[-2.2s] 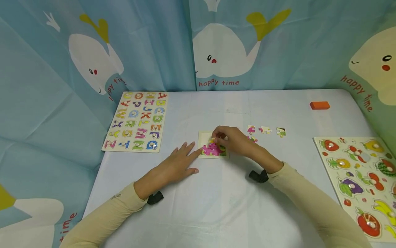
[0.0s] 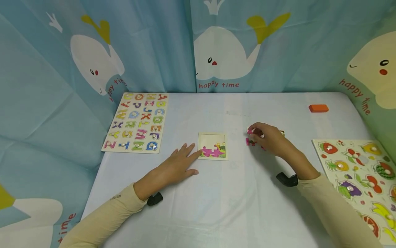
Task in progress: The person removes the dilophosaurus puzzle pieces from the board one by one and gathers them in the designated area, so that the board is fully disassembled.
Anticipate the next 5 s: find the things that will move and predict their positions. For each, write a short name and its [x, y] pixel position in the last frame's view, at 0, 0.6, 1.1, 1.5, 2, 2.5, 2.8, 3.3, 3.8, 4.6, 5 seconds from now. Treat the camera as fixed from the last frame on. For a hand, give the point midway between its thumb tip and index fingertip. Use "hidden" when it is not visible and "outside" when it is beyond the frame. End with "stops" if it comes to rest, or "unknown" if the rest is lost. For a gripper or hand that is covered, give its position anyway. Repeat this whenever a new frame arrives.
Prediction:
yellow and green puzzle piece: [220, 147] [221, 146] [221, 146] [220, 147] [220, 146] [220, 146] [220, 146] [220, 146] [220, 146] [222, 143] [255, 133]
right hand: [257, 134] [233, 144] [233, 145] [232, 145] [232, 146] [232, 145] [231, 145] [231, 146] [231, 145] [235, 142] [267, 133]

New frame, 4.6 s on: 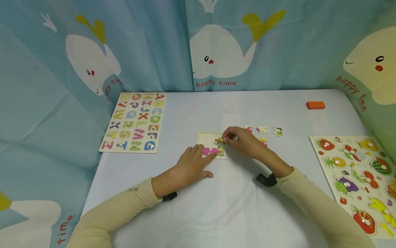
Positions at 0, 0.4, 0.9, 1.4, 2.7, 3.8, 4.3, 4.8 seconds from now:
yellow and green puzzle piece: [220, 141] [253, 131] [280, 146] stops
left hand: [223, 165] [223, 165] [221, 165] [216, 166] [208, 165] [205, 164] stops
right hand: [233, 141] [264, 130] [292, 144] [290, 145] [211, 148] stops

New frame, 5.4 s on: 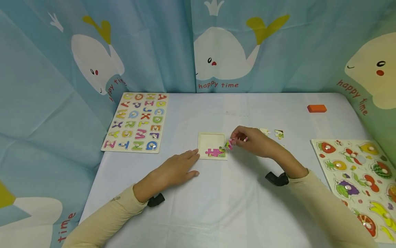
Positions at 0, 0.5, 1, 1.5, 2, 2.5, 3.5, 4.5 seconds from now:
pink and green corner puzzle piece: [228, 145] [250, 152] stops
right hand: [240, 142] [260, 150] [258, 151] [257, 151] [241, 143] [222, 152] stops

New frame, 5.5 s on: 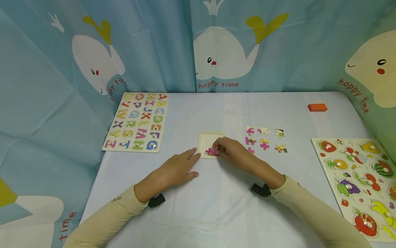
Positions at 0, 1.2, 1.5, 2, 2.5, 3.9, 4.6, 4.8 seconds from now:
mostly pink puzzle piece: [212, 152] [266, 155] stops
right hand: [224, 152] [278, 155] [277, 154] [276, 155] [261, 145] [228, 151] stops

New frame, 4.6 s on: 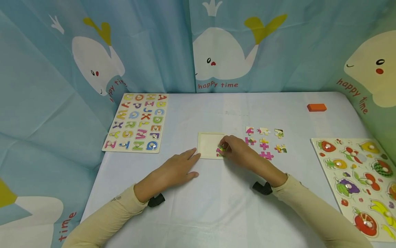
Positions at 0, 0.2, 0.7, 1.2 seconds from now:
green corner puzzle piece with pink: [220, 151] [221, 151] [244, 151] hidden
right hand: [229, 151] [229, 150] [254, 149] unknown

